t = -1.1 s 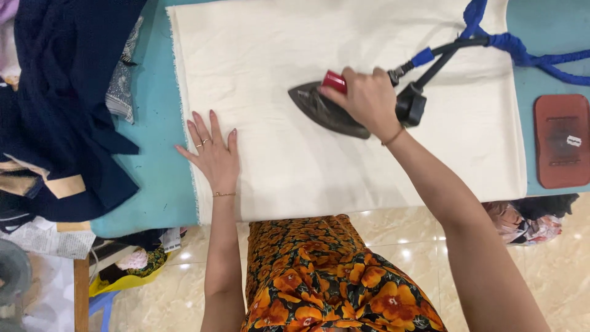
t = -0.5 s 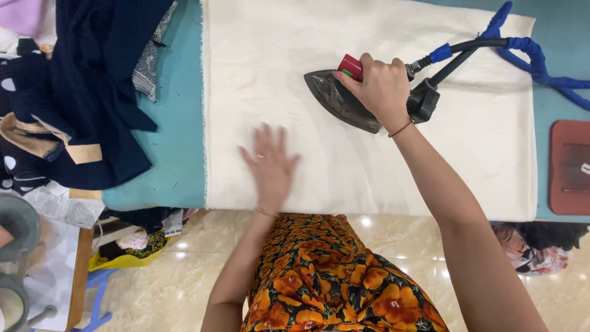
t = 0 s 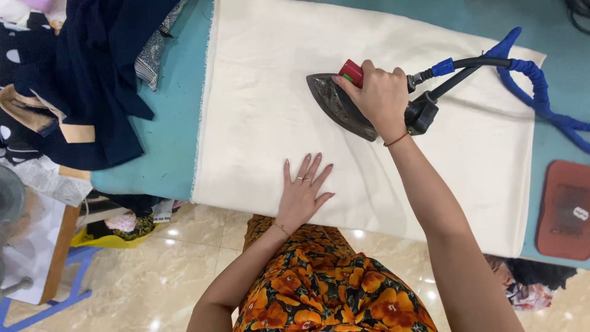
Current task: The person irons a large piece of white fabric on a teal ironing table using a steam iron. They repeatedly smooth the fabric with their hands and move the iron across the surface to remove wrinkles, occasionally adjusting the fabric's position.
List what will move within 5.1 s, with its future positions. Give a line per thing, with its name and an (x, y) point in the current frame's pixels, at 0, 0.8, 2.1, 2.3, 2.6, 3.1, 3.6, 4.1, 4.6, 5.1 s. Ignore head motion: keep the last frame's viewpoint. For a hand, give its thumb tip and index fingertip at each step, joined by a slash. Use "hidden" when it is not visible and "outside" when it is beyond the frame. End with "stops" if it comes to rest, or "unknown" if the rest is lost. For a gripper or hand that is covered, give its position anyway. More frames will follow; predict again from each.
black steam iron with red handle: (365, 103) (359, 49) (358, 138) (345, 164) (321, 157) (304, 123) (304, 123) (305, 117) (306, 95) (307, 97)
left hand: (333, 194)/(330, 165) (334, 193)/(331, 164) (327, 192)/(326, 176) (293, 180)/(284, 156) (233, 171)/(224, 144) (226, 170)/(218, 141) stops
right hand: (333, 79)/(365, 82) (332, 14)/(360, 17) (331, 116)/(360, 117) (318, 143)/(345, 145) (301, 129)/(325, 143) (285, 85)/(312, 104) (286, 86)/(311, 105) (288, 81)/(312, 87) (290, 58)/(311, 83) (290, 61)/(312, 81)

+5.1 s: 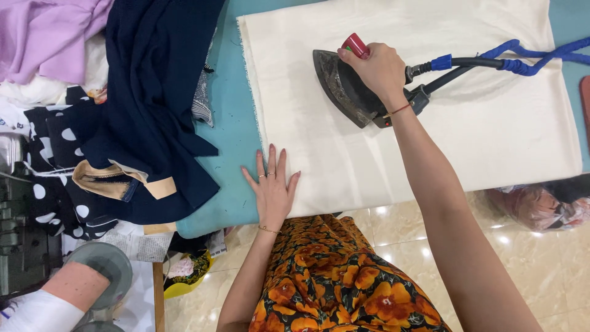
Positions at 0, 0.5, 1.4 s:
black steam iron with red handle: (361, 85) (360, 65) (358, 57)
right hand: (340, 55)/(361, 68) (338, 30)/(361, 44) (336, 17)/(360, 27)

